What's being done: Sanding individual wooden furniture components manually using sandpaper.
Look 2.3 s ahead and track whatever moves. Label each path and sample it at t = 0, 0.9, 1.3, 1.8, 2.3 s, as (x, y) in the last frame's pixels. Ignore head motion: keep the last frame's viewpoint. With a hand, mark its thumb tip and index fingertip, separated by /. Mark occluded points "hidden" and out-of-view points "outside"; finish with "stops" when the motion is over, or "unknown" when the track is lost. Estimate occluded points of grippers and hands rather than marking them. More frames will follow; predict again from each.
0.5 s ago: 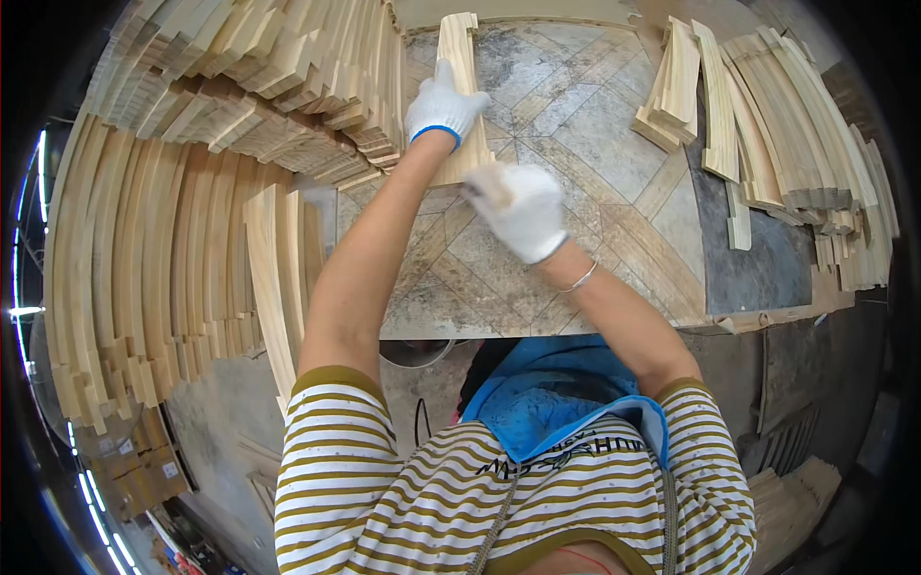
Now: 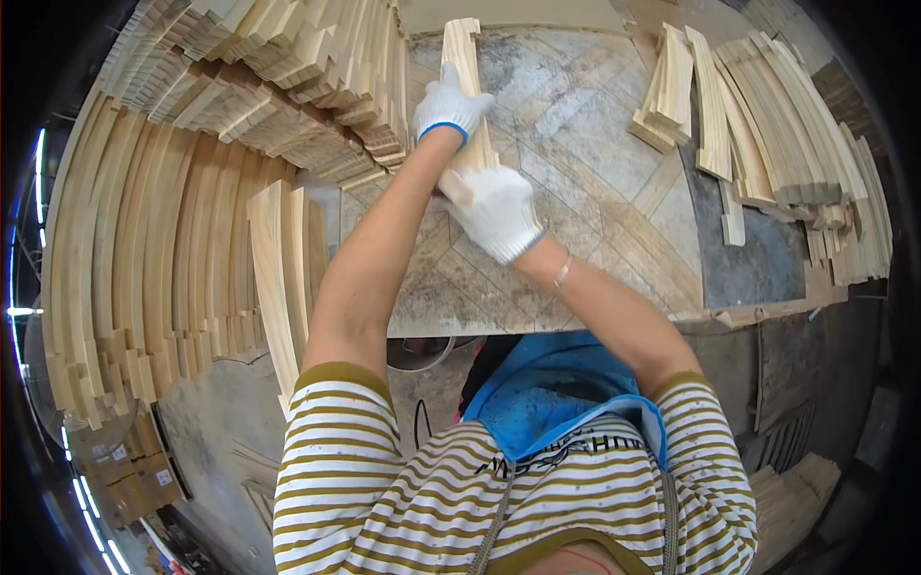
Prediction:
bundle of curved wooden slats: (465, 99) (477, 83) (471, 99) (461, 90) (461, 90)
maroon sandpaper: (455, 187) (465, 180) (615, 218) (652, 128) (662, 148)
left hand: (488, 104)/(448, 73) (500, 85)/(456, 61) (487, 89)/(451, 54) (651, 82)/(625, 77) (651, 113)/(632, 110)
right hand: (441, 193)/(450, 188) (452, 186)/(464, 183) (620, 197)/(626, 196) (662, 104)/(655, 109) (672, 121)/(656, 122)

